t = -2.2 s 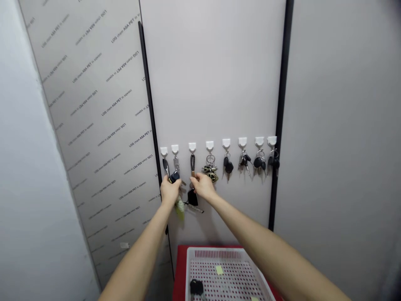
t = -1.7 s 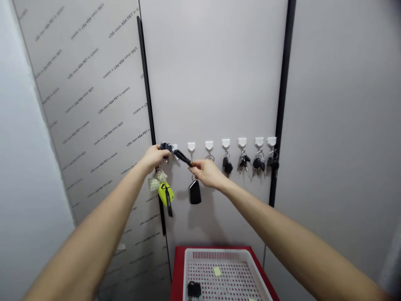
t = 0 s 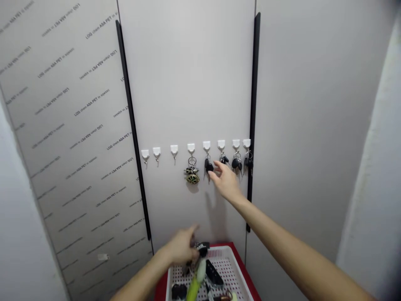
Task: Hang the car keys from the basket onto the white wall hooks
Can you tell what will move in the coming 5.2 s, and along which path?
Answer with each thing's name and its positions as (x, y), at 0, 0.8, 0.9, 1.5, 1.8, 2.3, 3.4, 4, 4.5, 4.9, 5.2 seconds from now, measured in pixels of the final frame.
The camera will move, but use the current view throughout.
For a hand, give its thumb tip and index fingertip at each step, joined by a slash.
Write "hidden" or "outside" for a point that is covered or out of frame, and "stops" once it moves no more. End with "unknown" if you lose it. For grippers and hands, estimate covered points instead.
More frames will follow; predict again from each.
keyring with brass ornament: (192, 171) (201, 151) (202, 156) (201, 244) hidden hidden hidden hidden (186, 289) stops
black-headed keys on ring: (209, 166) (202, 148) (200, 153) (207, 234) hidden hidden hidden hidden hidden hidden hidden
bunch of black and silver keys: (224, 160) (224, 160) (224, 160) (224, 160) (224, 160) (227, 160) (214, 230) (199, 271) hidden hidden hidden
keys with squarish black heads: (249, 161) (249, 161) (249, 161) (249, 161) (249, 161) hidden (258, 154) (253, 148) (212, 262) stops
right hand: (210, 173)/(212, 163) (203, 142)/(202, 143) (199, 150)/(198, 152) (209, 237)/(205, 239) (235, 173)/(235, 166) (242, 158)/(242, 163) (256, 153)/(255, 158) (249, 146)/(254, 151) (219, 265)/(222, 271) (211, 184)/(211, 207) (211, 179)/(210, 203)

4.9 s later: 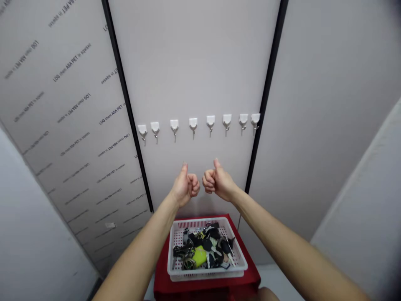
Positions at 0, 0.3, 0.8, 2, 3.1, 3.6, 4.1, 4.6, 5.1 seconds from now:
lanyard keychain with neon green fob: (200, 255) (200, 255) (200, 255) (204, 250) (199, 204) (185, 207) (184, 230) (157, 221) (133, 196)
left hand: (185, 165)/(192, 186) (184, 159)/(190, 182) (186, 181)/(189, 199) (201, 263)/(204, 243) (192, 206)/(192, 197) (173, 211)/(175, 202) (186, 199)/(188, 209) (165, 189)/(167, 196) (142, 161)/(148, 170)
right hand: (214, 161)/(214, 183) (215, 155)/(213, 179) (199, 178)/(202, 200) (219, 238)/(212, 234) (203, 216)/(201, 222) (207, 204)/(206, 206) (191, 183)/(179, 178) (161, 174)/(164, 170) (142, 147)/(141, 146)

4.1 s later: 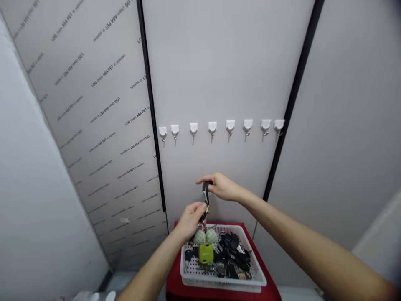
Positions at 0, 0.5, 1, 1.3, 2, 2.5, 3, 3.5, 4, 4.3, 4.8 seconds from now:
lanyard keychain with neon green fob: (205, 232) (179, 219) (156, 193) (157, 177) (165, 184) stops
keys on silver clip: hidden hidden hidden hidden hidden (211, 246) (204, 213) (176, 155) stops
left hand: (204, 202)/(206, 212) (184, 190)/(185, 197) (164, 161)/(169, 170) (162, 149)/(165, 160) (184, 214)/(186, 205) (206, 266)/(207, 253) (204, 213)/(206, 213) (175, 156)/(176, 156) (179, 178)/(177, 169) (199, 246)/(202, 236) (201, 232)/(202, 237)
right hand: (209, 187)/(197, 181) (181, 175)/(183, 172) (165, 148)/(163, 147) (163, 140)/(161, 141) (209, 225)/(205, 226) (216, 241)/(215, 241) (200, 200)/(198, 199) (175, 143)/(176, 143) (182, 163)/(185, 163) (207, 256)/(206, 247) (214, 254)/(214, 256)

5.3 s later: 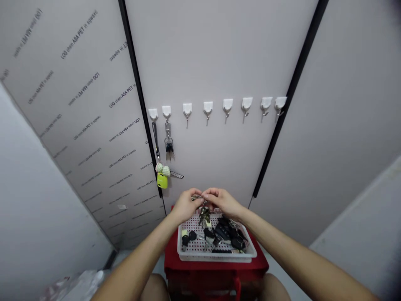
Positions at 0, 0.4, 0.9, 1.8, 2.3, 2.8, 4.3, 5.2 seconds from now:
black car fob with leather strap: (226, 250) (226, 250) (226, 250) (222, 238) (221, 233) (215, 218) (211, 154) (208, 150)
keyring with brass ornament: (204, 214) (195, 197) (194, 143) (188, 139) stops
left hand: (203, 200)/(204, 198) (194, 184)/(193, 183) (186, 142)/(188, 133) (204, 217)/(206, 206) (211, 244)/(213, 235) (210, 212)/(217, 216) (215, 172)/(213, 167) (207, 178)/(207, 174)
right hand: (203, 197)/(203, 200) (200, 194)/(200, 196) (192, 128)/(193, 131) (220, 225)/(214, 218) (222, 243)/(220, 226) (213, 217)/(210, 208) (210, 128)/(211, 131) (211, 147)/(208, 138)

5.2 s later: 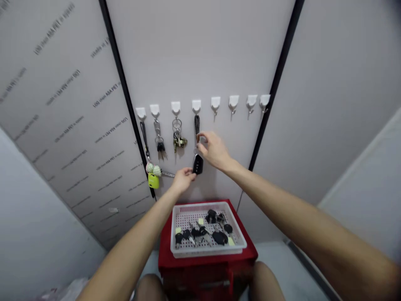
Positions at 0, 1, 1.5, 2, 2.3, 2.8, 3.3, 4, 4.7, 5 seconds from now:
keys with rounded black fob: (219, 237) (219, 237) (219, 237) (219, 237) (219, 237) (219, 237) (218, 241) (211, 211) (220, 185) (237, 139)
keys with squarish black heads: (214, 217) (207, 214) (203, 192) (207, 181) (217, 140) (212, 126) (214, 129) stops
left hand: (197, 176)/(198, 173) (206, 228)/(207, 218) (204, 197)/(203, 197) (206, 183)/(205, 181) (212, 149)/(214, 141) (212, 136)/(211, 125) (212, 241)/(215, 229) (211, 217)/(212, 217) (215, 186)/(215, 182) (230, 150)/(230, 138)
right hand: (200, 145)/(197, 137) (207, 212)/(203, 208) (212, 192)/(206, 187) (216, 178)/(215, 181) (221, 132)/(222, 134) (219, 115)/(216, 114) (221, 226)/(217, 224) (216, 218)/(209, 207) (224, 180)/(225, 184) (242, 130)/(240, 134)

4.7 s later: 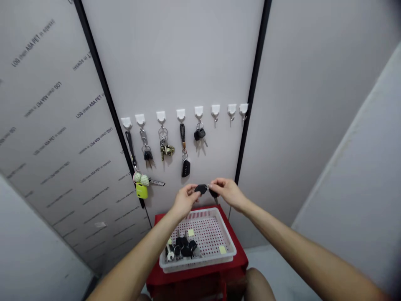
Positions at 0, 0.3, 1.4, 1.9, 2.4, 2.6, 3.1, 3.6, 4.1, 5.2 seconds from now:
black-headed keys on ring: (182, 242) (182, 242) (184, 245) (189, 225) (202, 187) (221, 155) (232, 129) (231, 134) stops
bunch of black and silver keys: (189, 250) (189, 250) (189, 250) (189, 250) (189, 250) (189, 250) (189, 250) (189, 250) (191, 247) (256, 115)
keys with rounded black fob: (206, 190) (219, 145) (215, 131) stops
left hand: (201, 192)/(201, 187) (213, 156)/(213, 144) (176, 245)/(182, 240) (187, 219)/(188, 219) (200, 181)/(201, 177) (216, 162)/(218, 151) (221, 154)/(221, 143) (195, 213)/(198, 204) (183, 245)/(186, 243) (233, 159)/(237, 146)
right hand: (209, 185)/(210, 189) (222, 136)/(222, 140) (192, 254)/(190, 247) (191, 221)/(187, 218) (206, 176)/(206, 180) (225, 143)/(226, 146) (237, 119)/(239, 122) (233, 149)/(231, 143) (202, 238)/(200, 242) (251, 117)/(250, 119)

